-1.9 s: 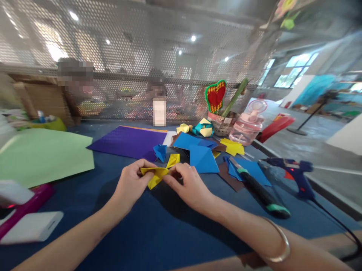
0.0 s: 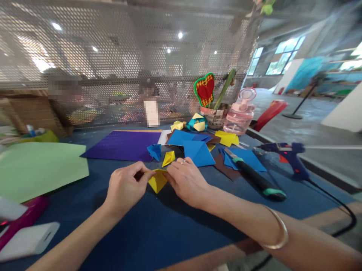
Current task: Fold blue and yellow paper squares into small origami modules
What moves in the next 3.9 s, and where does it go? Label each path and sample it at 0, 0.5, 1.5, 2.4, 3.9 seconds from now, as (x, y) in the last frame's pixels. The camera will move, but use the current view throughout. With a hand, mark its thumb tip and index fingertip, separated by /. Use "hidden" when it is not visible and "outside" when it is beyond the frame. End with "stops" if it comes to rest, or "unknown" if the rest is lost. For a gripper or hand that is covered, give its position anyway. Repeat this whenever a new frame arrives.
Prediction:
yellow origami module: (157, 181) (155, 178) (151, 159) (148, 159) (146, 158)
left hand: (152, 171)/(150, 178) (146, 169)/(149, 175) (143, 161)/(145, 162) (138, 159)/(141, 159) (137, 159)/(139, 159)
right hand: (165, 173)/(171, 179) (165, 171)/(171, 179) (173, 160)/(175, 170) (177, 162)/(170, 155) (178, 164)/(174, 156)

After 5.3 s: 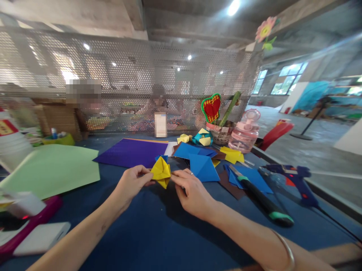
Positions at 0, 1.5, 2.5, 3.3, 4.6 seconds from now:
yellow origami module: (160, 169) (167, 189) (166, 194) (166, 194) (164, 189)
left hand: (157, 175)/(153, 176) (163, 183)/(172, 176) (167, 183)/(170, 185) (169, 182)/(166, 188) (161, 179)/(160, 185)
right hand: (179, 185)/(165, 181) (173, 179)/(169, 179) (172, 186)/(178, 191) (172, 183)/(171, 185) (171, 184)/(170, 183)

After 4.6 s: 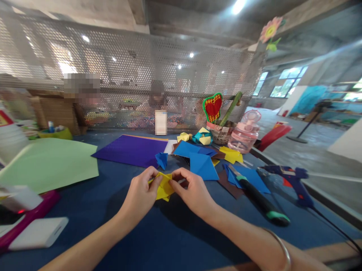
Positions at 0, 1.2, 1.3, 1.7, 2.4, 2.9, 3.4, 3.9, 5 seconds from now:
yellow origami module: (164, 187) (164, 196) (164, 196) (163, 199) (164, 196) (166, 199) (167, 195) (169, 193) (168, 191)
left hand: (161, 176)/(160, 182) (168, 182)/(169, 183) (168, 183)/(168, 184) (169, 188)/(167, 187) (164, 183)/(168, 186) (161, 185)/(166, 190) (160, 182)/(164, 189) (163, 183)/(166, 188) (166, 183)/(168, 183)
right hand: (171, 181)/(170, 181) (173, 186)/(168, 188) (172, 187)/(168, 190) (173, 190)/(167, 194) (170, 187)/(169, 190) (173, 190)/(174, 194) (172, 185)/(171, 189) (175, 184)/(175, 190) (172, 183)/(175, 188)

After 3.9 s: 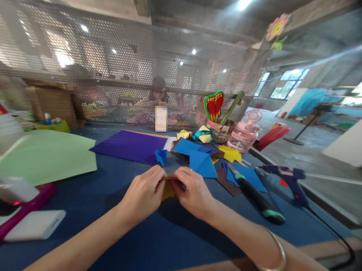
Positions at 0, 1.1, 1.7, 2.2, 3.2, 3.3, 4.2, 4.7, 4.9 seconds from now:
yellow origami module: (168, 190) (167, 187) (168, 181) (169, 186) (171, 179) (172, 178) (168, 181) stops
left hand: (162, 179)/(165, 184) (165, 179)/(167, 179) (169, 176)/(160, 179) (168, 177)/(171, 174) (170, 177)/(171, 175) (172, 177)/(171, 180) (166, 175)/(167, 184) (163, 176)/(163, 186) (164, 175)/(164, 186)
right hand: (174, 181)/(174, 187) (172, 180)/(174, 185) (172, 174)/(172, 178) (172, 177)/(174, 185) (176, 172)/(177, 178) (177, 171)/(177, 175) (173, 170)/(171, 174) (173, 169)/(168, 170) (173, 170)/(169, 170)

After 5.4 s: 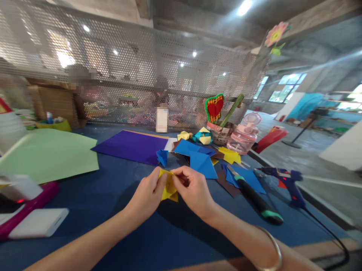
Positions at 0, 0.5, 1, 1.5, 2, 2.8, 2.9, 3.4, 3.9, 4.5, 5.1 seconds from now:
yellow origami module: (169, 186) (168, 187) (169, 188) (169, 192) (167, 193) (168, 180) (168, 179) (170, 176) (167, 178) (168, 173) (166, 178)
left hand: (167, 174)/(162, 184) (166, 174)/(163, 184) (165, 177)/(162, 185) (164, 180)/(163, 186) (163, 180)/(162, 186) (163, 174)/(161, 178) (162, 173)/(161, 177) (167, 172)/(168, 171) (157, 172)/(162, 175) (164, 173)/(162, 176) (166, 171)/(169, 166)
right hand: (173, 177)/(169, 176) (173, 177)/(170, 180) (171, 174)/(171, 180) (172, 179)/(170, 184) (174, 181)/(171, 186) (165, 180)/(167, 176) (162, 179)/(165, 178) (172, 176)/(177, 178) (165, 185)/(168, 179) (172, 177)/(168, 171) (173, 180)/(171, 181)

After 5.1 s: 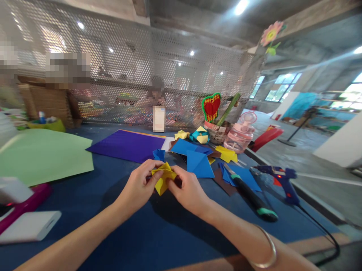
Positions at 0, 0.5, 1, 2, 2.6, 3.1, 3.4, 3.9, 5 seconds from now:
yellow origami module: (162, 178) (161, 180) (162, 184) (161, 188) (162, 190) (162, 194) (162, 196) (161, 187) (163, 180)
left hand: (162, 171)/(166, 166) (163, 172)/(163, 171) (167, 174)/(166, 175) (165, 176)/(164, 178) (160, 177)/(163, 181) (161, 179)/(162, 185) (159, 182)/(161, 188) (158, 176)/(159, 180) (160, 176)/(161, 177)
right hand: (169, 180)/(167, 181) (167, 178)/(163, 176) (168, 175)/(166, 171) (169, 181)/(162, 180) (166, 179)/(167, 182) (170, 182)/(169, 187) (171, 185)/(171, 190) (169, 175)/(165, 178) (169, 176)/(170, 187)

